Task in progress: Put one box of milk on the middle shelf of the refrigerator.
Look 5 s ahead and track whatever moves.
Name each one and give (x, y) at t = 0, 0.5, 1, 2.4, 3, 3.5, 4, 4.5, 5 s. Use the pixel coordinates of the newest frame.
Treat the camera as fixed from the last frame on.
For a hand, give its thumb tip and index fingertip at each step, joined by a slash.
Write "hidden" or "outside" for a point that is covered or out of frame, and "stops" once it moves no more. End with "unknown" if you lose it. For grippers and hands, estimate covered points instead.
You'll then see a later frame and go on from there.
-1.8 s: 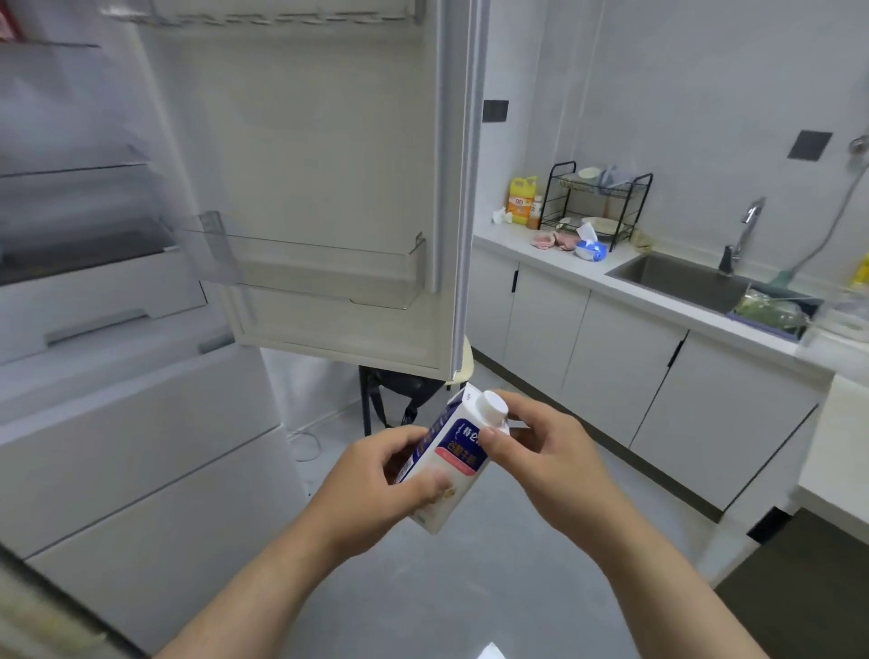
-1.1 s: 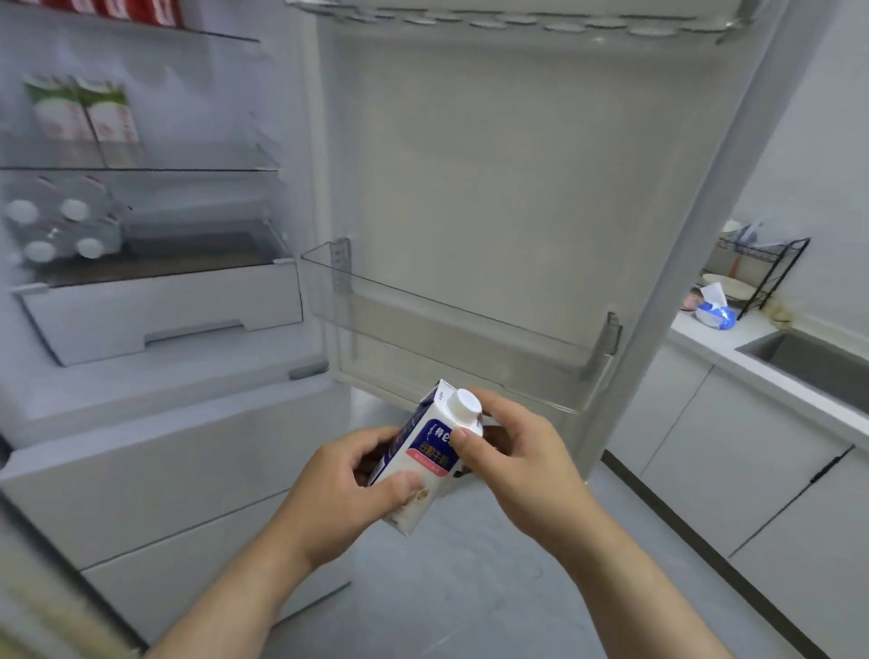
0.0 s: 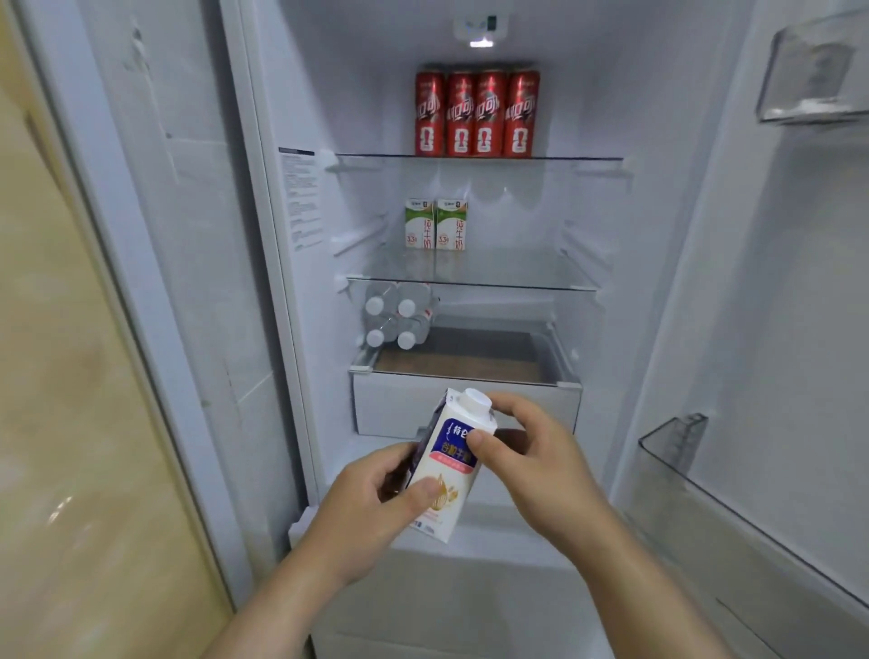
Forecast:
white and blue capped milk carton: (449, 463) (433, 368) (436, 253) (487, 227) (481, 222) stops
left hand: (442, 483)/(444, 457) (426, 378)/(431, 361) (422, 258)/(427, 249) (458, 281)/(455, 267) stops
right hand: (470, 432)/(471, 402) (447, 346)/(446, 315) (438, 251)/(450, 200) (485, 225)/(490, 195) (478, 228)/(484, 196) (480, 229)/(485, 196) (486, 223)/(505, 191) (491, 262)/(497, 254) (505, 271)/(503, 282)

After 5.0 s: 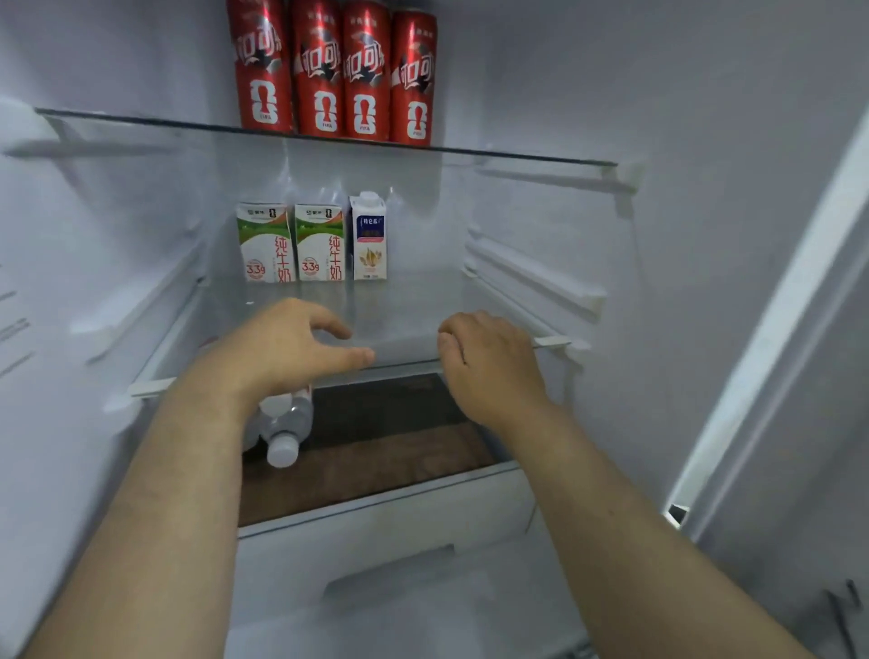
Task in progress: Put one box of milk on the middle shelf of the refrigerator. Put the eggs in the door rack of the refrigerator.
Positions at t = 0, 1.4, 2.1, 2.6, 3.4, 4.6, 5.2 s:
left hand: (374, 351)/(353, 330) outside unknown

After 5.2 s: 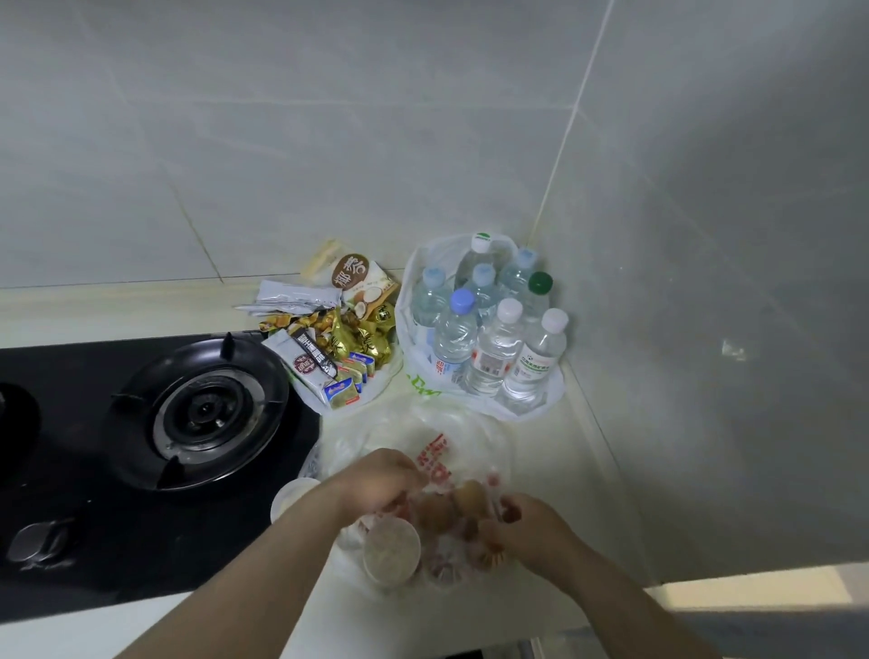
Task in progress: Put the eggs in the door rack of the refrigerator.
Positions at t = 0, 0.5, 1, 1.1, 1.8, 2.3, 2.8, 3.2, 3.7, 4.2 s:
clear plastic egg box: (458, 535) (465, 524) (475, 437) (467, 430) (51, 581) outside hidden hidden hidden hidden
brown egg: (470, 497) (475, 491) (485, 395) (472, 384) (35, 524) outside hidden hidden hidden hidden
brown egg: (434, 511) (440, 502) (445, 414) (429, 407) outside hidden hidden hidden hidden hidden
brown egg: (486, 549) (493, 542) (511, 445) (503, 436) (103, 562) outside hidden hidden hidden hidden
left hand: (428, 482)/(415, 497) (428, 490)/(430, 495) (408, 408)/(421, 386) (397, 413)/(409, 384) outside/(68, 557) outside unknown
right hand: (478, 527)/(487, 511) (469, 523)/(488, 517) (496, 417)/(507, 414) (487, 409)/(497, 400) (78, 520)/(106, 498) outside unknown

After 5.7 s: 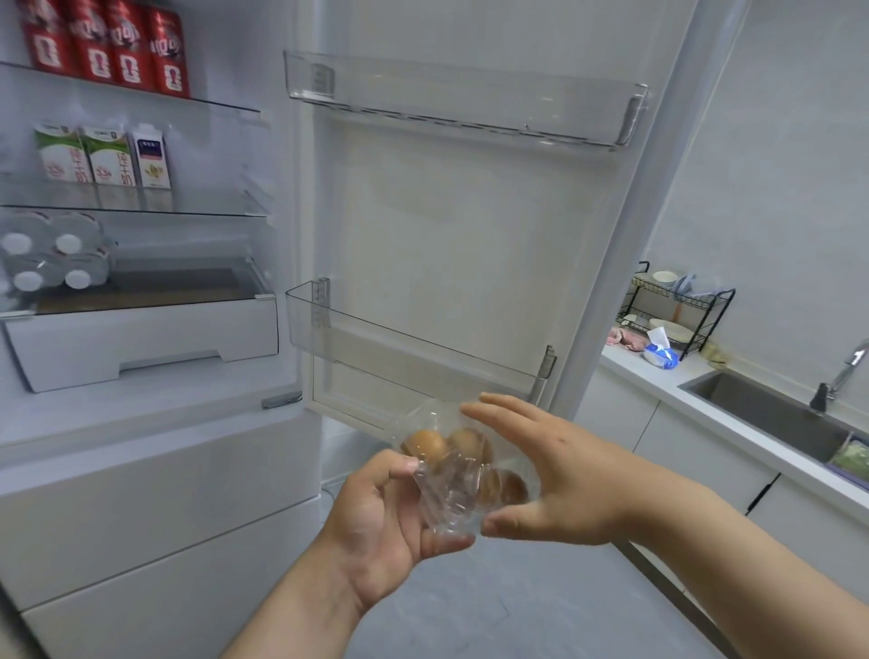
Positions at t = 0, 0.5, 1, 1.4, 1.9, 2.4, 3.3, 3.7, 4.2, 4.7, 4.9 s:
clear plastic egg box: (459, 473) (444, 455) (437, 459) (443, 464) (436, 473) (428, 460) (437, 462) (434, 462) (436, 474) (496, 524) (522, 553)
brown egg: (470, 448) (462, 444) (455, 455) (455, 451) (447, 445) (439, 439) (445, 436) (425, 429) (418, 438) (470, 473) (488, 493)
brown egg: (425, 450) (420, 434) (415, 438) (421, 445) (426, 455) (417, 454) (419, 453) (397, 452) (388, 464) (438, 515) (461, 546)
brown egg: (504, 489) (493, 472) (483, 477) hidden hidden hidden hidden (463, 466) (465, 474) (519, 515) (533, 514)
left hand: (440, 471)/(461, 456) (446, 472)/(448, 423) (423, 487)/(442, 426) (435, 481)/(442, 438) (438, 475)/(446, 450) (434, 475)/(441, 415) (427, 479)/(439, 417) (396, 472)/(408, 414) (392, 488)/(405, 419) (447, 546)/(443, 452) (492, 592)/(459, 468)
right hand: (478, 533)/(460, 394) (460, 474)/(455, 395) (459, 481)/(449, 414) (421, 481)/(440, 386) (429, 499)/(429, 422) (429, 484)/(424, 405) (440, 465)/(438, 382) (463, 399)/(465, 357) (515, 382)/(508, 350) (509, 473)/(483, 429) (529, 513)/(469, 464)

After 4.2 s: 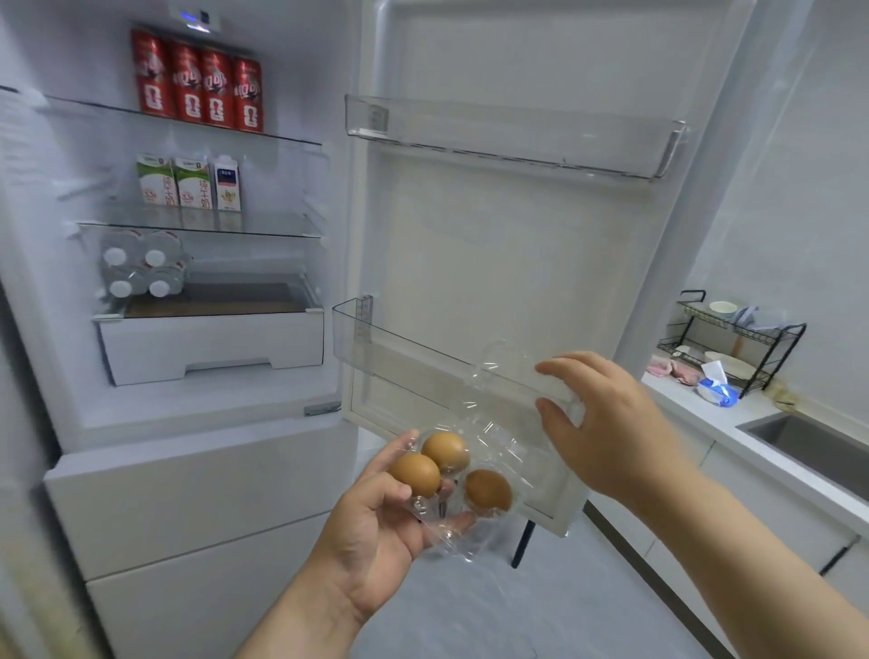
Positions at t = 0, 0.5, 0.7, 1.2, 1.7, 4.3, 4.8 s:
clear plastic egg box: (459, 489) (514, 543) (537, 573) (548, 548) (466, 404) hidden hidden
brown egg: (444, 452) (497, 494) (516, 517) (517, 481) (455, 352) (397, 118) (400, 124)
brown egg: (414, 474) (456, 527) (475, 558) (475, 534) (402, 368) hidden hidden
brown egg: (487, 492) (538, 537) (550, 536) (593, 536) (509, 411) hidden hidden
left hand: (416, 498)/(433, 434) (463, 558)/(466, 467) (502, 605)/(480, 483) (507, 602)/(490, 447) (406, 405)/(445, 329) unknown
right hand: (542, 405)/(537, 373) (529, 494)/(506, 448) (546, 534)/(489, 480) (533, 427)/(482, 437) (449, 362)/(429, 326) (405, 125)/(393, 117) (404, 136)/(395, 126)

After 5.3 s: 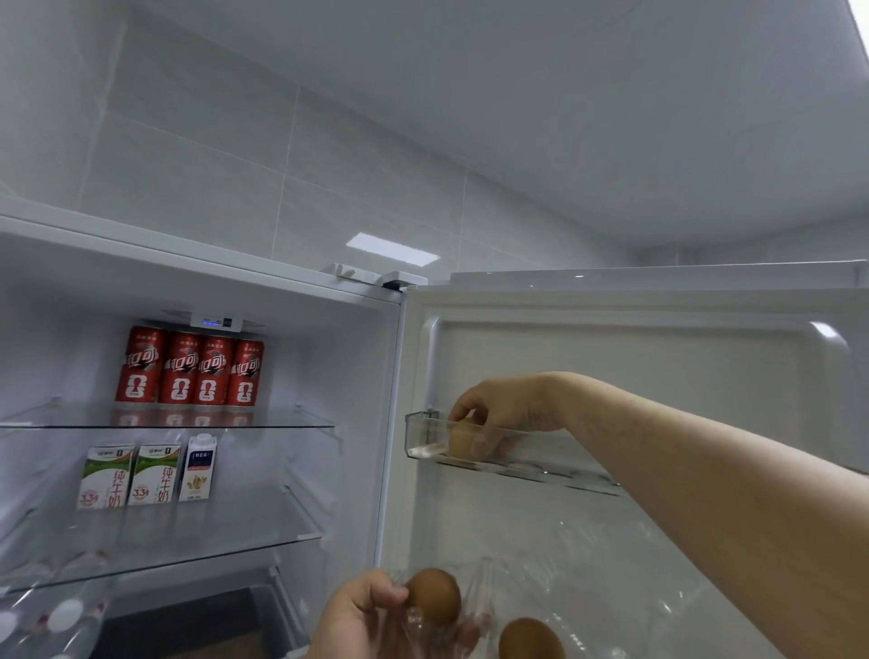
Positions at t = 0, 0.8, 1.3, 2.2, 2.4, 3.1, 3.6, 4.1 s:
clear plastic egg box: (500, 614) (511, 642) outside outside outside outside (650, 650) (586, 625)
brown egg: (432, 597) (429, 608) (512, 647) outside outside (649, 453) (537, 404) (513, 436)
brown egg: (530, 643) outside outside outside outside outside outside (606, 658)
left hand: (417, 591)/(473, 606) (414, 617)/(465, 600) (501, 653)/(564, 634) outside outside outside (511, 590)/(588, 606) (467, 574)/(540, 600)
right hand: (473, 453)/(450, 432) (462, 378)/(452, 369) (528, 658)/(465, 590) outside outside (668, 460)/(627, 413) (548, 404)/(524, 376) (517, 436)/(505, 426)

